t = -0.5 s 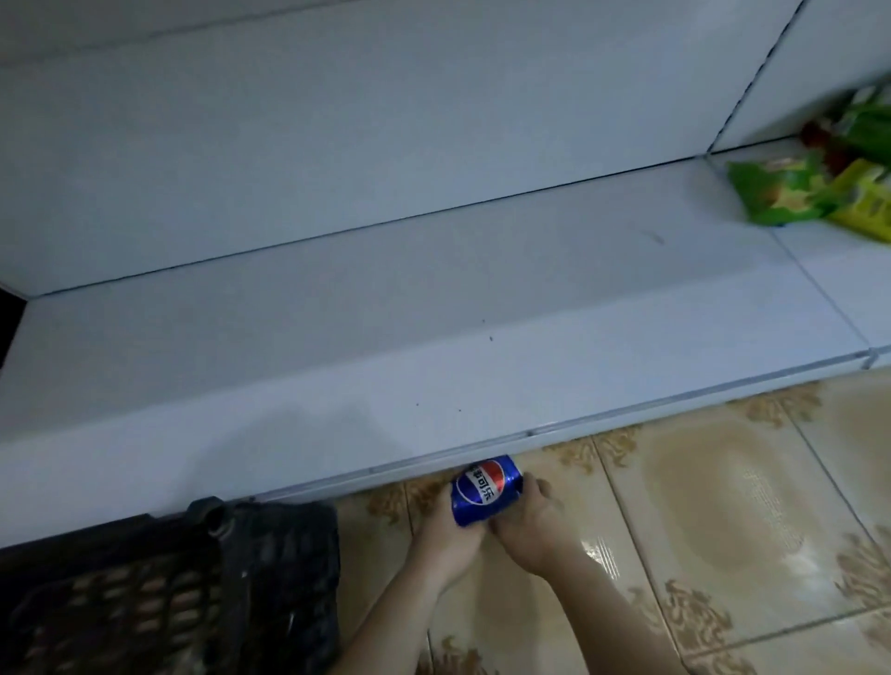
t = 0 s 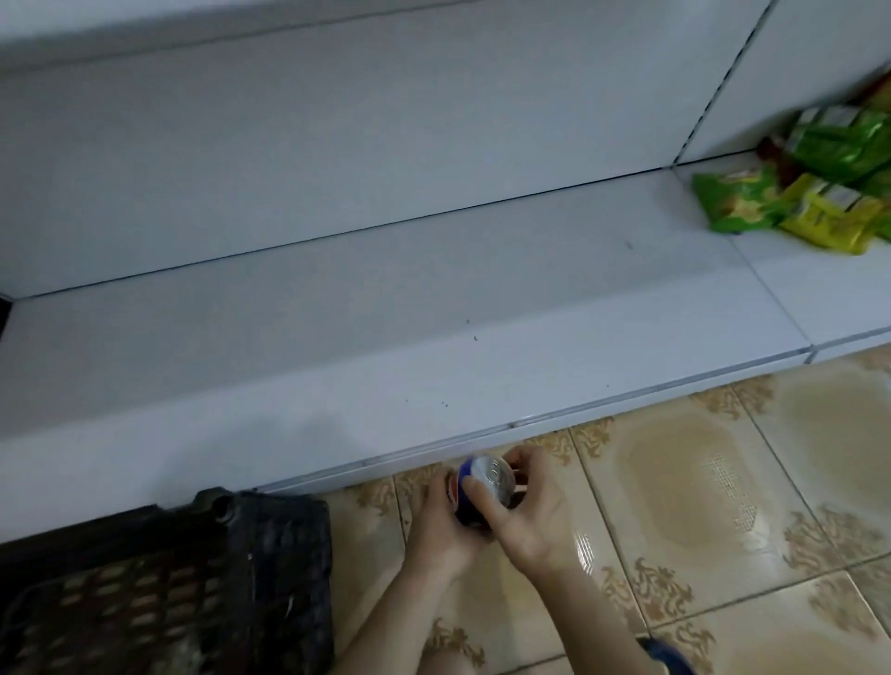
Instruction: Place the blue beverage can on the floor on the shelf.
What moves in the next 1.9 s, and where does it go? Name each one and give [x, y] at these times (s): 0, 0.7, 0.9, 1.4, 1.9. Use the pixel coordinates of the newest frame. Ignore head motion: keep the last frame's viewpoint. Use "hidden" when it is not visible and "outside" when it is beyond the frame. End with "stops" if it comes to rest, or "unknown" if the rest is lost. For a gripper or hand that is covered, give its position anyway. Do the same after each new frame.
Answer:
blue Pepsi can: [483, 490] hidden hidden outside outside

